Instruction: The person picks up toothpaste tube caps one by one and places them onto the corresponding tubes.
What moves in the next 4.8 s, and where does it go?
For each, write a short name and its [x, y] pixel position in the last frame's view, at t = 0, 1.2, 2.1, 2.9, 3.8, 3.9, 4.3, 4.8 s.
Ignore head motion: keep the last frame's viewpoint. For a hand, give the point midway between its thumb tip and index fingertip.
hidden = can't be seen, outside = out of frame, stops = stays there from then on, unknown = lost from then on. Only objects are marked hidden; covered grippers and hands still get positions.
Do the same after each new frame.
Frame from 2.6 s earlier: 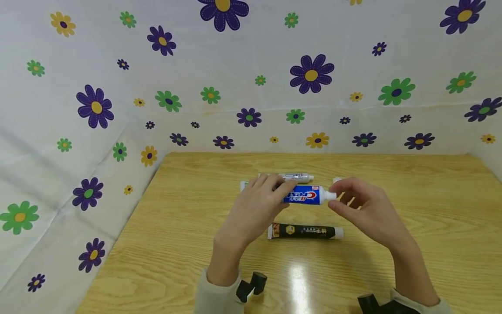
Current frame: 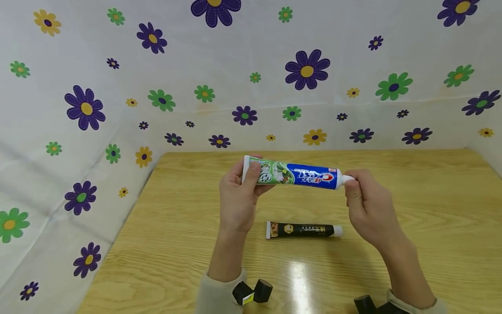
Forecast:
blue and green toothpaste tube: [292, 174] [301, 184] [301, 204] stops
small white toothpaste cap: [348, 181] [341, 184] [335, 206] stops
left hand: [253, 160] [263, 185] [265, 199] [263, 195] [268, 176] [270, 177] [272, 180] [273, 174]
right hand: [330, 179] [326, 183] [321, 204] [321, 197] [320, 177] [318, 179] [320, 181] [323, 177]

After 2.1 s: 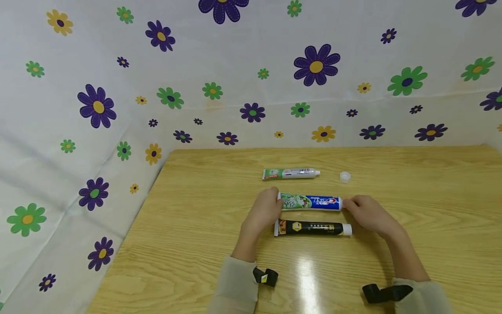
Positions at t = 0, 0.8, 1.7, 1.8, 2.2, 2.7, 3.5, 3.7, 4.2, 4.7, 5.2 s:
white and green toothpaste tube: [290, 174] [290, 174] [290, 173] [290, 173] [290, 176] [290, 170] [290, 164] [287, 168] [284, 192] [298, 197] [297, 203]
wide white toothpaste cap: [345, 176] [345, 176] [345, 177] [345, 176] [347, 178] [350, 177] [354, 175] [354, 181] [362, 192] [357, 193] [353, 199]
left hand: [273, 197] [270, 192] [275, 173] [278, 175] [280, 177] [280, 172] [277, 165] [275, 169] [273, 188] [282, 195] [279, 199]
right hand: [330, 202] [330, 195] [329, 175] [327, 176] [329, 178] [332, 175] [333, 171] [334, 176] [341, 185] [336, 188] [338, 196]

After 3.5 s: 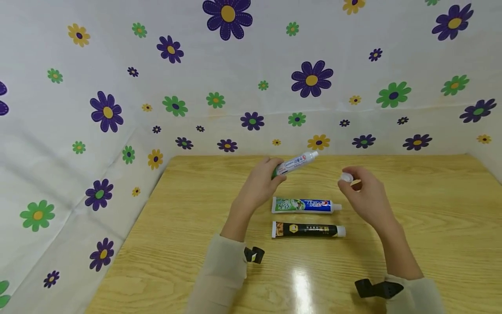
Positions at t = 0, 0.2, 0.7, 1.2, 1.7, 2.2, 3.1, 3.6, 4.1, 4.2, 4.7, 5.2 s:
white and green toothpaste tube: [289, 166] [286, 169] [282, 189] [296, 194] [295, 199] [292, 202] [296, 205] [296, 205] [299, 211] [300, 211] [301, 207] [308, 214]
wide white toothpaste cap: [347, 178] [347, 183] [354, 192] [349, 193] [346, 198] [340, 201] [337, 202] [339, 201] [342, 203] [342, 203] [343, 207] [350, 202]
left hand: [276, 169] [274, 173] [272, 190] [281, 195] [278, 199] [278, 203] [284, 204] [285, 205] [289, 212] [289, 212] [289, 210] [297, 214]
right hand: [328, 175] [329, 179] [335, 188] [330, 189] [332, 197] [321, 199] [323, 200] [326, 199] [331, 200] [332, 200] [330, 200] [334, 198]

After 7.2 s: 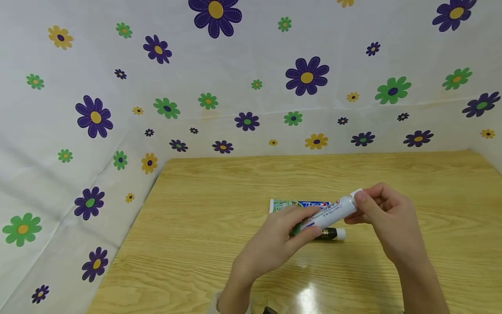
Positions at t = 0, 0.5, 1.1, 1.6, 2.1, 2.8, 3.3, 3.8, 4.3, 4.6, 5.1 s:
white and green toothpaste tube: [318, 222] [314, 214] [308, 213] [304, 214] [302, 213] [304, 214] [304, 215] [302, 215] [299, 213] stops
wide white toothpaste cap: [358, 197] [355, 191] [353, 197] [352, 199] [349, 200] [351, 206] [353, 210] [350, 211] [347, 206] [344, 208] [347, 211]
left hand: [310, 216] [306, 213] [301, 211] [298, 213] [296, 212] [297, 215] [299, 216] [297, 216] stops
right hand: [340, 194] [343, 184] [338, 196] [342, 190] [339, 193] [335, 201] [333, 206] [327, 208] [325, 202] [323, 204] [324, 207]

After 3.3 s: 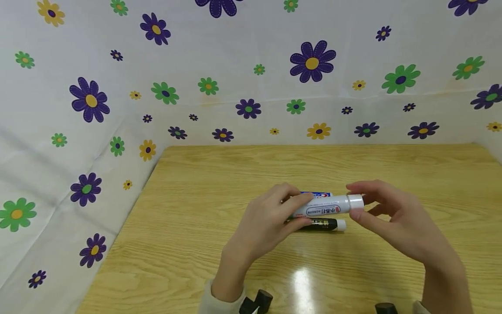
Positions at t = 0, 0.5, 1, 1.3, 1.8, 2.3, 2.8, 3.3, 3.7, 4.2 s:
white and green toothpaste tube: [306, 207] [304, 206] [300, 204] [298, 204] [299, 205] [304, 194] [305, 185] [311, 188] stops
wide white toothpaste cap: [356, 202] [354, 203] [350, 199] [348, 200] [351, 203] [355, 190] [362, 185] [362, 194] hidden hidden
left hand: [301, 207] [299, 207] [296, 205] [293, 204] [295, 206] [281, 192] [260, 182] [265, 181] [271, 183] [274, 187]
right hand: [336, 198] [330, 200] [328, 194] [326, 196] [326, 199] [333, 187] [336, 183] [345, 190] [351, 192] [344, 190]

